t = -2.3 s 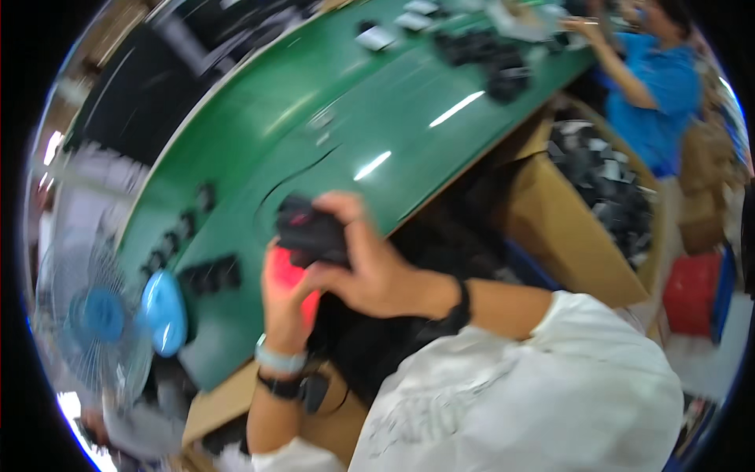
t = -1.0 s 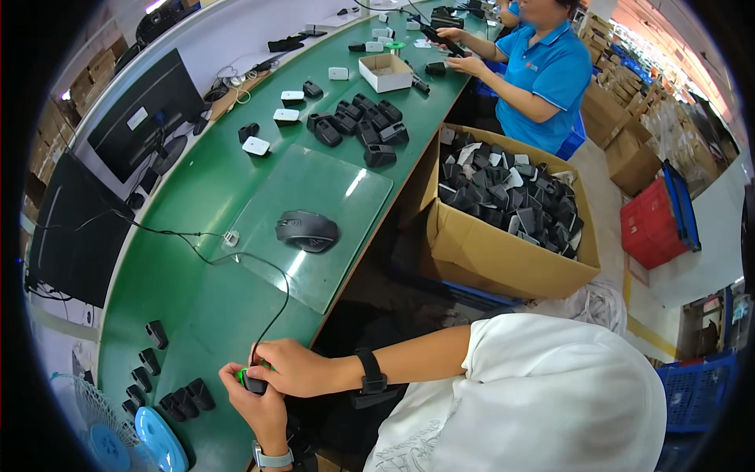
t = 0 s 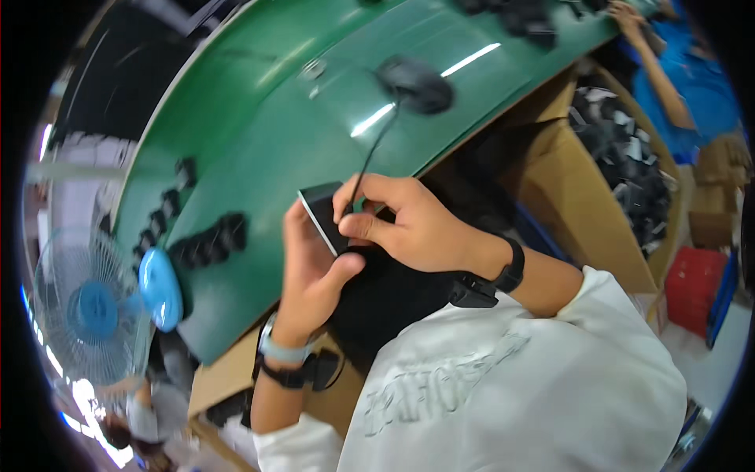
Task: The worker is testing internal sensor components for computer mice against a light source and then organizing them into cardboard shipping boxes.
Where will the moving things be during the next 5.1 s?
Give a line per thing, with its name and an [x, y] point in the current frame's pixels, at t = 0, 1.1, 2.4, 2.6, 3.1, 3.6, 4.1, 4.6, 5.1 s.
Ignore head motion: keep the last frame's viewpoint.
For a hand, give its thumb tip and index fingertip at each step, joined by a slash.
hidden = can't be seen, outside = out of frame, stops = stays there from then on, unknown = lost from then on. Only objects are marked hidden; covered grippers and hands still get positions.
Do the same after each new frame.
black computer mouse: [415, 85] [415, 85] [324, 221] [321, 218] [419, 91] [423, 100] stops
black USB cable: [380, 136] [312, 158] [285, 155] [289, 152] [338, 156] [353, 158] [368, 159] [365, 128] [367, 142]
black mouse charging dock: [328, 215] [302, 241] [302, 258] [303, 255] [312, 242] [340, 219] [334, 210] [281, 223] [248, 224]
left hand: [354, 251]/[308, 191] [276, 227]/[330, 219] [328, 276]/[291, 214] [313, 263]/[296, 209] [331, 265]/[319, 226] [341, 238]/[319, 214] [327, 227]/[304, 211] [291, 232]/[267, 219] [255, 225]/[234, 228]
right hand: [352, 215]/[349, 208] [365, 155]/[369, 150] [333, 274]/[351, 189] [335, 262]/[351, 181] [414, 105]/[421, 81] [341, 218]/[335, 205] [325, 197]/[325, 193] [318, 156]/[321, 158] [311, 179]/[316, 175]

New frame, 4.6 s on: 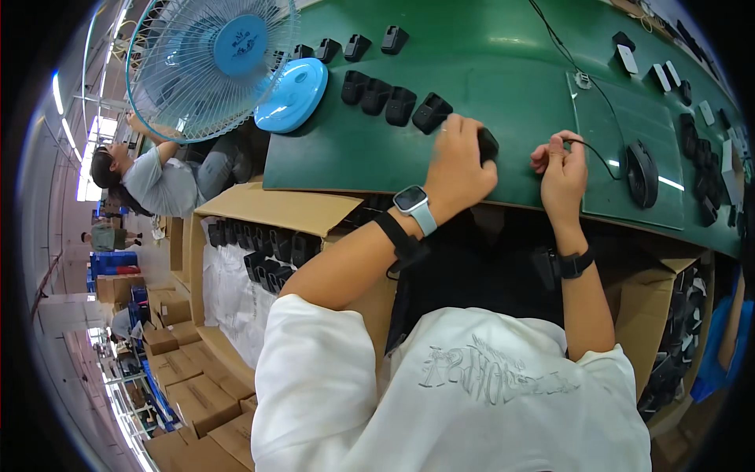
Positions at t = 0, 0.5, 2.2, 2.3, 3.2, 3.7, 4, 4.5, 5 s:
black USB cable: [599, 157] [592, 166] [593, 153] [594, 153] [591, 150] [591, 155] [592, 158] [580, 160] [582, 154]
black mouse charging dock: [485, 146] [451, 120] [243, 259] [240, 260] hidden hidden hidden hidden hidden
pair of black charging docks: [416, 110] [418, 105] [230, 260] [226, 262] [229, 261] [229, 261] hidden hidden hidden
pair of black charging docks: [365, 92] [365, 92] [365, 92] [365, 92] [365, 92] [365, 92] [365, 92] [365, 86] [374, 79]
left hand: [483, 160]/[478, 133] [456, 126]/[436, 110] [246, 263]/[231, 253] [243, 264]/[228, 254] [283, 283]/[268, 288] [279, 281]/[244, 257] [259, 275]/[233, 261] [387, 99]/[364, 87] [394, 96]/[374, 85]
right hand: [557, 137]/[553, 140] [539, 145]/[540, 146] [544, 141]/[542, 141] [545, 141]/[543, 141] [543, 142]/[542, 140] [542, 143]/[541, 141] [543, 145]/[541, 144] [528, 147]/[529, 146] [531, 145]/[532, 145]

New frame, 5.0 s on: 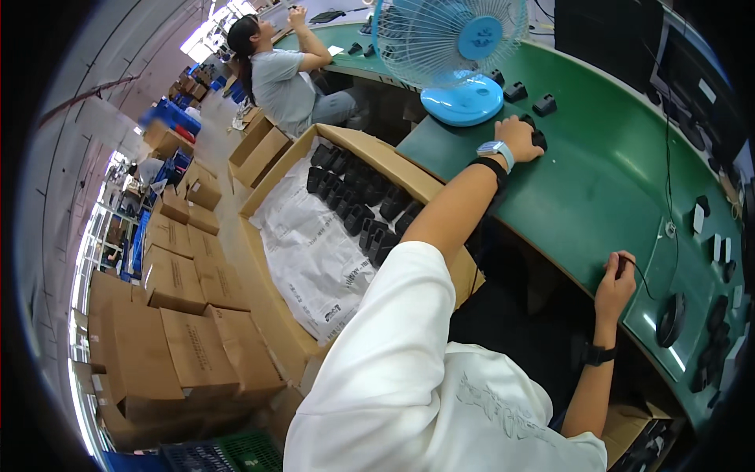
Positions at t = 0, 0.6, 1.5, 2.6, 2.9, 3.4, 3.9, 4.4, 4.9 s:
pair of black charging docks: [533, 132] [292, 166] [308, 164] hidden hidden hidden hidden hidden hidden
left hand: [540, 155]/[529, 136] [301, 171]/[289, 163] [315, 157]/[308, 156] [343, 145]/[337, 143] [382, 193]/[379, 173] [399, 212]/[383, 188] [401, 216]/[384, 194] [382, 194]/[370, 186] [375, 188]/[348, 165]

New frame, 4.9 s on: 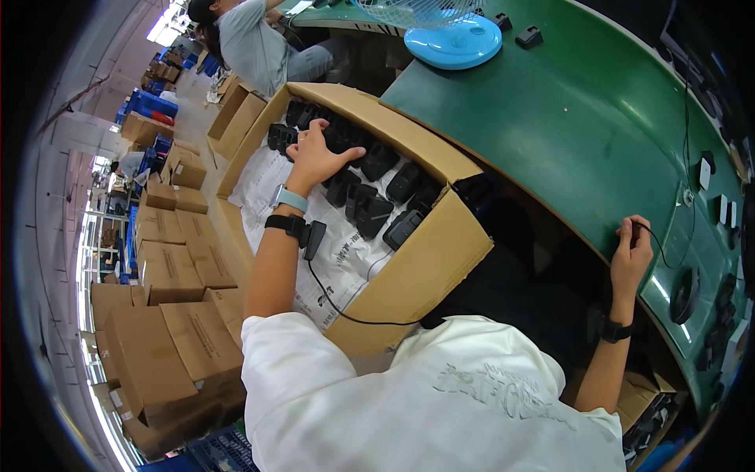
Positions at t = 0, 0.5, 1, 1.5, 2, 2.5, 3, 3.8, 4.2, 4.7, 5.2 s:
black computer mouse: [685, 296] [685, 296] [685, 296] [685, 296] [685, 296] [685, 296] [685, 296] [688, 290] [662, 248] [653, 245] [675, 271]
black USB cable: [661, 250] [657, 243] [660, 248] [657, 252] [650, 253] [638, 258] [677, 276] [685, 227] [666, 188] [674, 200] [653, 213]
black mouse charging dock: [708, 159] [708, 159] [708, 159] [708, 159] [702, 160] [698, 160] [679, 243] [664, 252] [660, 261] [681, 279] [623, 216]
left hand: [354, 149]/[320, 127] [314, 136]/[302, 130] [290, 118]/[275, 117] [296, 119]/[283, 113] [617, 126]/[618, 116] [696, 151]/[689, 143] [624, 194]/[631, 198] [642, 216]/[649, 226] [625, 266]/[633, 211] [620, 270]/[637, 210] [597, 237]/[606, 217]
right hand: [629, 219]/[629, 218] [623, 214]/[623, 214] [628, 218]/[627, 220] [623, 222]/[623, 223] [611, 223]/[612, 224] [602, 227]/[606, 224] [647, 233]/[647, 230] [681, 289]/[703, 291] [662, 263]/[668, 241] [638, 261]/[667, 247] [667, 275]/[688, 271]

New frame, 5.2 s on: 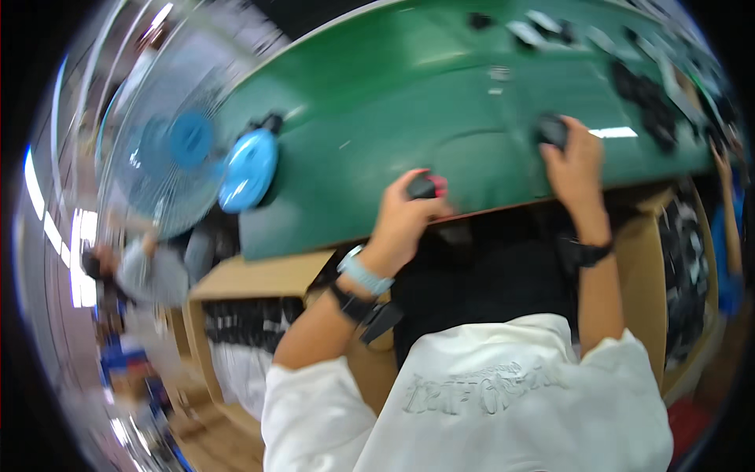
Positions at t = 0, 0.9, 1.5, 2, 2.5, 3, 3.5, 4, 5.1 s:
black computer mouse: [553, 135] [570, 141] stops
black USB cable: [472, 133] [523, 149] [532, 149] [524, 150] stops
black mouse charging dock: [425, 186] [451, 194] [205, 298] [212, 307] [215, 307] [214, 304] [215, 307] [215, 304] hidden
left hand: [445, 207]/[438, 186] [461, 190]/[446, 159] [212, 293]/[210, 296] [216, 307]/[206, 303] [217, 311]/[210, 306] [221, 307]/[212, 308] [220, 313]/[221, 308] [221, 306]/[218, 304] [291, 311]/[272, 303]
right hand: [552, 145]/[565, 119] [472, 156]/[470, 157] [483, 150]/[487, 153] [476, 153]/[480, 156] [477, 156]/[479, 159] stops

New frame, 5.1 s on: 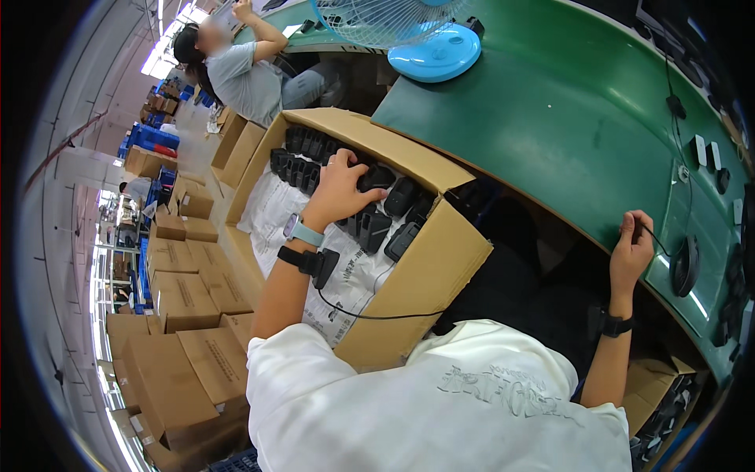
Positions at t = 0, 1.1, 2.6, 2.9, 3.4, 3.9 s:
left hand: [381, 194]/[365, 174] [359, 163]/[347, 158] [313, 143]/[303, 137] [332, 168]/[326, 168] [396, 256]/[379, 254] [389, 262]/[380, 266]

